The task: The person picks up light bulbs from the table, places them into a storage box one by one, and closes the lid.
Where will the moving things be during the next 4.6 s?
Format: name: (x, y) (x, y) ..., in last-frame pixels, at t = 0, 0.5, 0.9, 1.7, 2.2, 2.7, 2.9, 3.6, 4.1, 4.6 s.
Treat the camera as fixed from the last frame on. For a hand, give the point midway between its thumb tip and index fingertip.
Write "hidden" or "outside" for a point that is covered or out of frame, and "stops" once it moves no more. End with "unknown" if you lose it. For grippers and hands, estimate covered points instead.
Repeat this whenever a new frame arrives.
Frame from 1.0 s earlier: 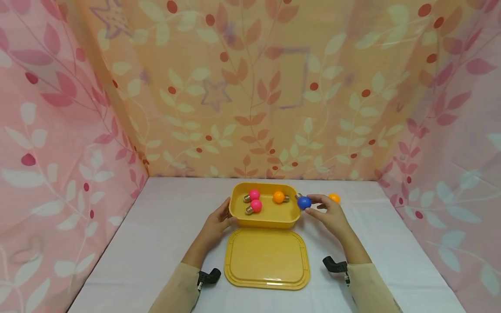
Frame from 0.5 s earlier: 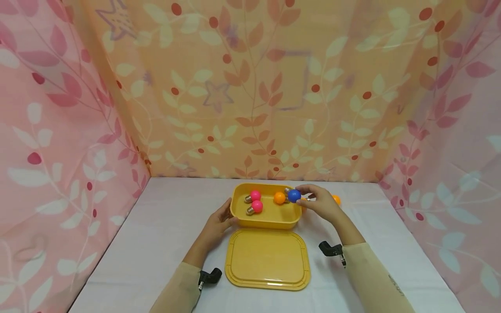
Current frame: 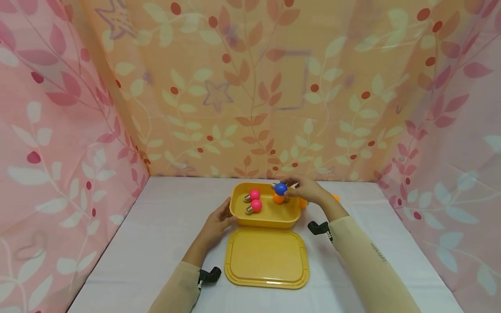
blue light bulb: (280, 189) (270, 190) (268, 194) (272, 204) stops
right hand: (281, 189) (270, 189) (268, 194) (274, 191) (286, 191) (297, 197) (301, 197) (322, 190) (338, 195) (336, 199)

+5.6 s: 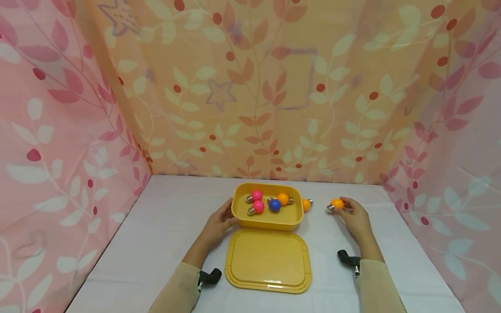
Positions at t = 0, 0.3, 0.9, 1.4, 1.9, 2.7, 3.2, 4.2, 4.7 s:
orange light bulb: (337, 204) (337, 202) (336, 196) (331, 191) (316, 192) (295, 191) (282, 191) (270, 207) (268, 209)
right hand: (339, 203) (338, 201) (339, 195) (333, 190) (317, 192) (295, 190) (281, 190) (268, 206) (267, 209)

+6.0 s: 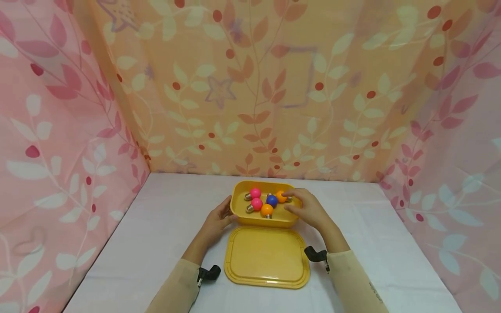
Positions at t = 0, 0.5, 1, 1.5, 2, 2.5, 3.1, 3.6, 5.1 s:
orange light bulb: (304, 204) (304, 204) (304, 204) (304, 204) (304, 202) (305, 203) (306, 203) (307, 198) (284, 199)
right hand: (283, 202) (287, 205) (302, 198) (308, 199) (303, 202) (303, 204) (305, 204) (308, 199) (285, 199)

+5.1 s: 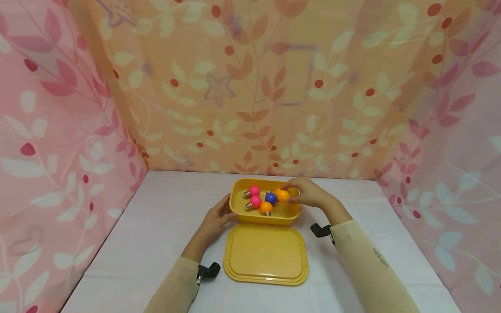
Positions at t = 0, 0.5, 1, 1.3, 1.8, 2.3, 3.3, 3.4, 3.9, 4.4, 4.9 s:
orange light bulb: (284, 197) (281, 202) (280, 206) (289, 213) stops
left hand: (232, 204) (232, 204) (232, 204) (232, 204) (232, 204) (232, 204) (232, 204) (232, 204) (230, 206) (225, 237) (223, 250)
right hand: (284, 197) (281, 203) (281, 205) (280, 205) (282, 203) (288, 204) (302, 225) (302, 228) (306, 232) (306, 241) (306, 252)

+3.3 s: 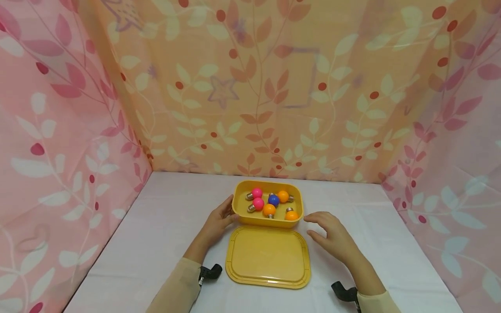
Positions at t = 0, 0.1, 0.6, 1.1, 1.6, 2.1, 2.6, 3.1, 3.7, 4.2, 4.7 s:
yellow plastic box lid: (268, 257) (268, 257) (268, 257) (268, 257) (268, 257) (268, 257) (269, 257) (269, 247) (268, 240) (269, 228) (276, 204)
left hand: (234, 206) (234, 206) (233, 208) (228, 238) (225, 251) (228, 256) (229, 256) (227, 244) (225, 231) (224, 222) (231, 209)
right hand: (305, 227) (305, 230) (308, 235) (308, 243) (308, 255) (307, 259) (307, 259) (309, 250) (310, 241) (312, 229) (316, 215)

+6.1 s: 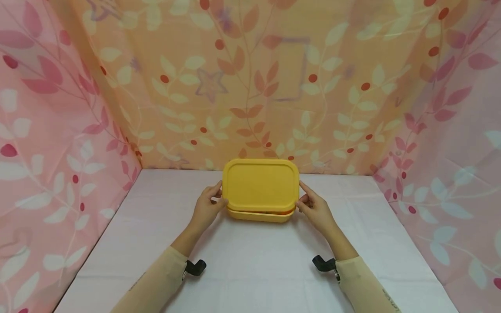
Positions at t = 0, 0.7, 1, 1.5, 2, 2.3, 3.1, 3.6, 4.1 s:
yellow plastic box lid: (261, 185) (261, 189) (261, 190) (260, 192) (261, 193) stops
left hand: (223, 190) (227, 194) (228, 197) (228, 199) (228, 201) (228, 201) (228, 201) (228, 203) (224, 208)
right hand: (298, 193) (294, 199) (292, 200) (291, 203) (291, 204) (291, 204) (291, 205) (292, 206) (297, 213)

